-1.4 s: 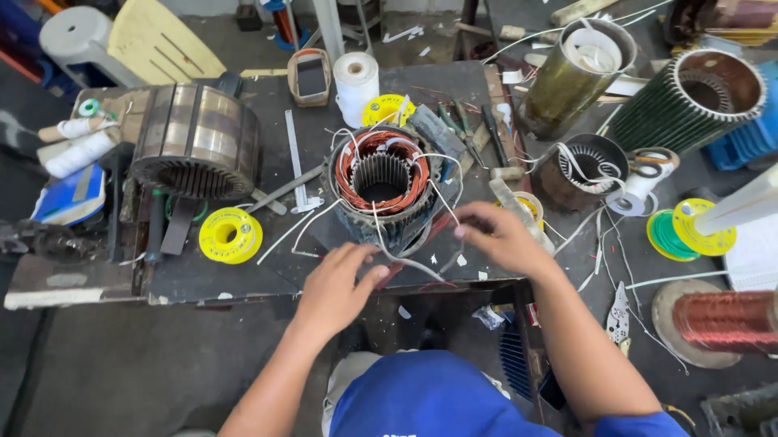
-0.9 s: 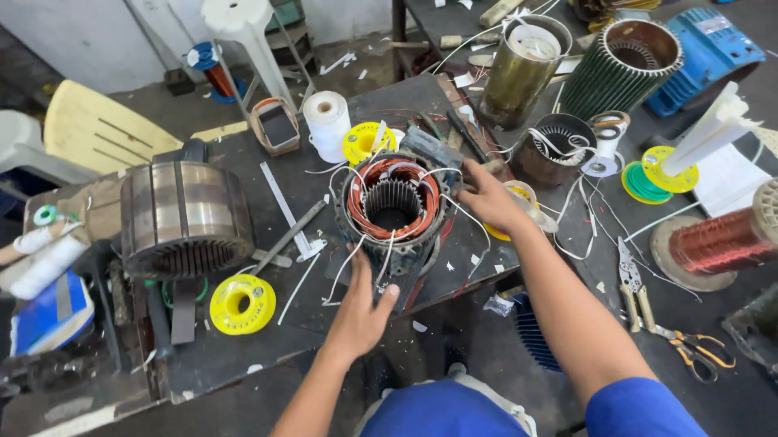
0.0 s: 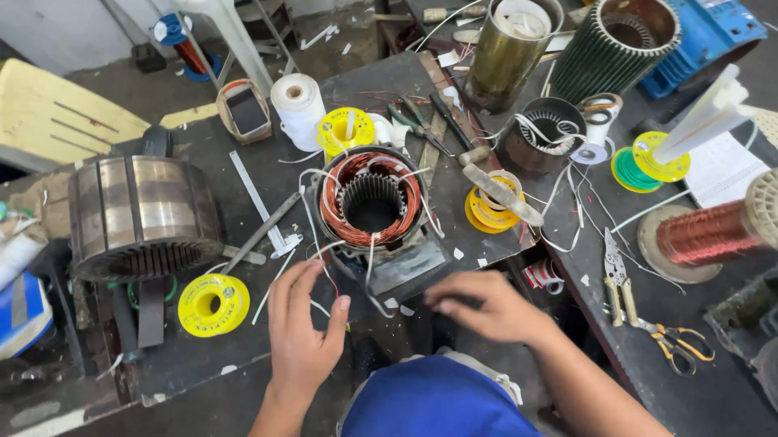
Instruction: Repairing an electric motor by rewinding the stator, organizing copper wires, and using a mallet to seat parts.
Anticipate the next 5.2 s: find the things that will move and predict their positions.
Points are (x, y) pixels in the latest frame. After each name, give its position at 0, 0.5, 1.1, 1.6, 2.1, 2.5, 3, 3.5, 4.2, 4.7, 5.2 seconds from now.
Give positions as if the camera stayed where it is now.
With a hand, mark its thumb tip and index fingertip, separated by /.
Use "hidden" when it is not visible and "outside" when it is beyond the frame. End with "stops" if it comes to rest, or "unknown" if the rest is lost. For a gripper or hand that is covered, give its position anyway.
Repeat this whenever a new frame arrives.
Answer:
motor stator with copper windings: (371, 209) (371, 209) (371, 209) (371, 209) (371, 209) (371, 209) (385, 222) (387, 217) (381, 208) (382, 212) (383, 205)
white-sleeved lead wire with red tip: hidden (426, 247) (473, 296) (373, 306) (384, 270) (431, 208) (405, 211) (376, 229) (393, 234) (378, 246) (366, 253)
left hand: (345, 298)/(324, 266) (361, 288)/(350, 265) (308, 280)/(287, 272) (298, 362)/(280, 344) (365, 284)/(356, 299) (353, 266)/(335, 263) (337, 293)/(336, 274) (334, 286)/(334, 273) (343, 281)/(340, 272) (331, 268)/(331, 264) (332, 286)/(329, 295)
right hand: (440, 304)/(425, 293) (438, 276)/(430, 250) (450, 233)/(444, 226) (440, 255)/(446, 253) (420, 293)/(395, 265) (448, 216)/(446, 208) (427, 231)/(425, 222) (399, 245)/(395, 237) (410, 231)/(408, 232) (393, 244)/(388, 245) (390, 246)/(383, 249)

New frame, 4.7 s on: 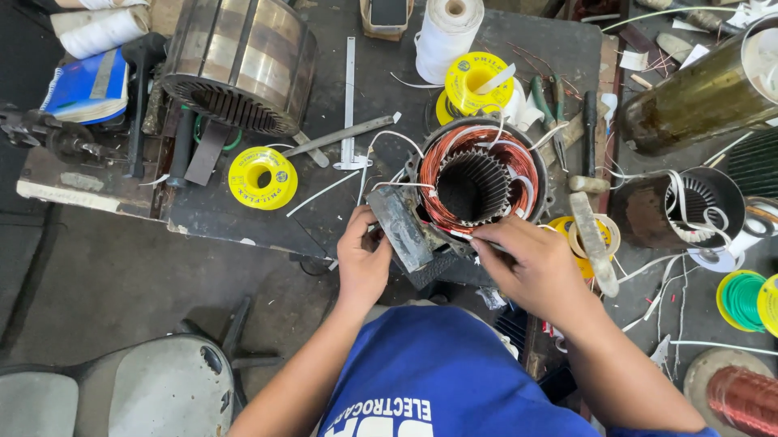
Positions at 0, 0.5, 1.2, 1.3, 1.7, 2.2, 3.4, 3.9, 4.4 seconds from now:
motor stator with copper windings: (472, 192) (479, 187) (475, 188) (472, 185) (469, 183) (483, 175) hidden hidden (431, 169)
white-sleeved lead wire with red tip: (464, 239) (446, 236) (430, 229) (428, 230) (432, 233) (431, 224) (485, 261) stops
left hand: (395, 221)/(398, 217) (387, 240)/(379, 246) (370, 248)/(391, 220) (384, 241)/(392, 218) (386, 233)/(391, 240) (385, 248)/(403, 227) unknown
right hand: (476, 243)/(472, 241) (472, 243)/(464, 242) (461, 238)/(458, 236) (459, 238)/(457, 241) (459, 237)/(452, 233) (468, 233)/(452, 226) (545, 386)/(542, 403) (542, 377)/(563, 399) (485, 405)/(499, 412)

